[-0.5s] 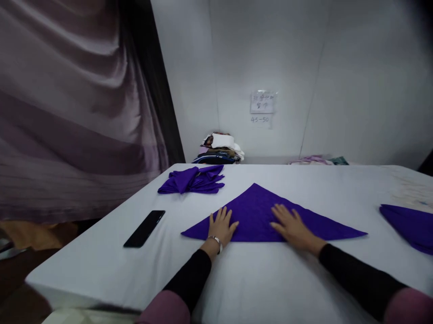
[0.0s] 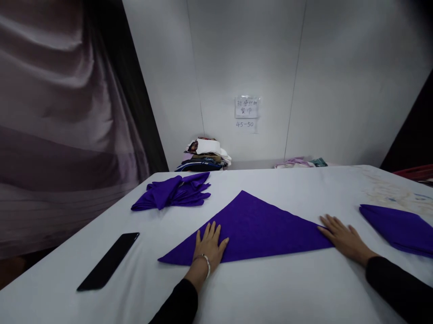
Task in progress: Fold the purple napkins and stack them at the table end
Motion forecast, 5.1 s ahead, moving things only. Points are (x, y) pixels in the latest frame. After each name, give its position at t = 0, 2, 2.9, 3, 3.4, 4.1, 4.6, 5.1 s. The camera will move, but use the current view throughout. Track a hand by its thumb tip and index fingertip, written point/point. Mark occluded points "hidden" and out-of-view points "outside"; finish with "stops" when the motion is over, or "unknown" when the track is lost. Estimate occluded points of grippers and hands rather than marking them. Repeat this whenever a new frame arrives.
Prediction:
left hand: (227, 238)/(220, 226) (188, 246)/(186, 234) (168, 265)/(169, 260) (168, 264)/(169, 260) (168, 261)/(167, 266) (165, 261)/(163, 268) (165, 259)/(162, 269) (165, 257)/(165, 265)
right hand: (324, 235)/(315, 224) (310, 241)/(296, 227) (307, 252)/(296, 235) (307, 252)/(296, 235) (308, 253)/(296, 235) (245, 265)/(233, 240) (187, 282)/(182, 258) (193, 251)/(186, 245)

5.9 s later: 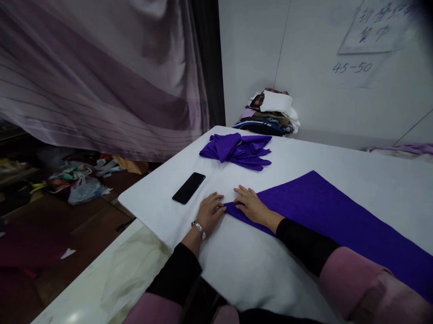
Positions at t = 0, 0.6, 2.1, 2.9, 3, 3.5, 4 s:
purple triangular napkin: (321, 213) (320, 212) (308, 214) (312, 208) (313, 210) (310, 213) (304, 213)
left hand: (225, 208)/(225, 210) (223, 204)/(222, 209) (264, 217)/(258, 198) (275, 215)/(272, 197) (275, 215)/(274, 197) (280, 217)/(276, 198) (280, 220)/(279, 201)
right hand: (237, 206)/(234, 205) (236, 202)/(235, 204) (314, 243)/(309, 217) outside outside (314, 244)/(311, 212) (298, 188)/(299, 178)

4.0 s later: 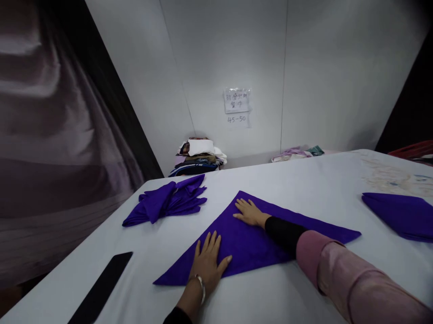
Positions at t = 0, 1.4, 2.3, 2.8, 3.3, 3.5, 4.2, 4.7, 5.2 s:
purple triangular napkin: (246, 235) (245, 230) (251, 235) (255, 233) (255, 232) (253, 233) (249, 238) (246, 238) (246, 227)
left hand: (229, 256)/(224, 235) (227, 253)/(219, 233) (231, 257)/(223, 236) (210, 261)/(203, 243) (197, 257)/(189, 241) (220, 252)/(214, 235) (220, 252)/(212, 235) (219, 252)/(212, 235) (211, 256)/(216, 245)
right hand: (233, 214)/(233, 205) (307, 233)/(304, 217) (265, 233)/(259, 217) (281, 230)/(272, 213) (279, 229)/(271, 212) (278, 229)/(269, 213) (228, 218)/(229, 205) (235, 204)/(239, 195) (306, 240)/(302, 222)

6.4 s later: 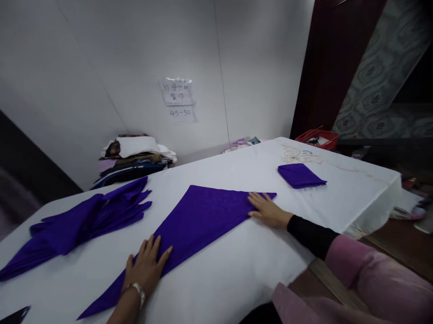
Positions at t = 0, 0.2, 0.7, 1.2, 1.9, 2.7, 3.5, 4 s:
left hand: (162, 260)/(169, 244) (158, 259)/(168, 246) (169, 252)/(161, 239) (195, 242)/(183, 226) (145, 274)/(133, 263) outside/(99, 313) outside (86, 319)/outside
right hand: (249, 214)/(246, 198) (222, 226)/(218, 209) (243, 199)/(241, 189) (207, 243)/(200, 226) (211, 245)/(200, 226) (211, 244)/(201, 228) (208, 246)/(201, 230) (185, 247)/(173, 231)

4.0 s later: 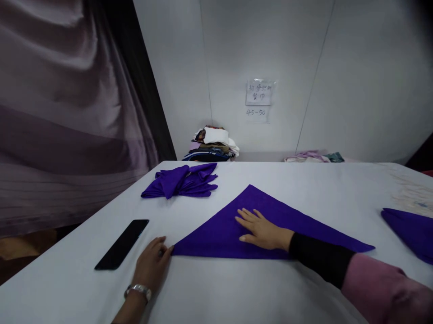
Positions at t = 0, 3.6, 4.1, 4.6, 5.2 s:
purple triangular napkin: (254, 226) (250, 233) (248, 233) (247, 223) (249, 225)
right hand: (242, 240)/(234, 218) (254, 188)/(254, 188) (253, 186)/(251, 185) (246, 231)/(239, 212) (252, 211)/(250, 198)

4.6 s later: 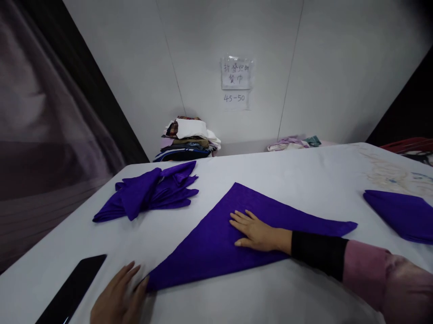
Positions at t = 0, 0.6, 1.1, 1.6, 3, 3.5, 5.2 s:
purple triangular napkin: (237, 234) (239, 235) (237, 237) (237, 237) (242, 223) stops
right hand: (236, 247)/(227, 221) (241, 218)/(237, 200) (234, 212)/(231, 197) (234, 212)/(231, 197) (249, 261)/(244, 228) (323, 216)/(319, 202) (345, 234)/(339, 213)

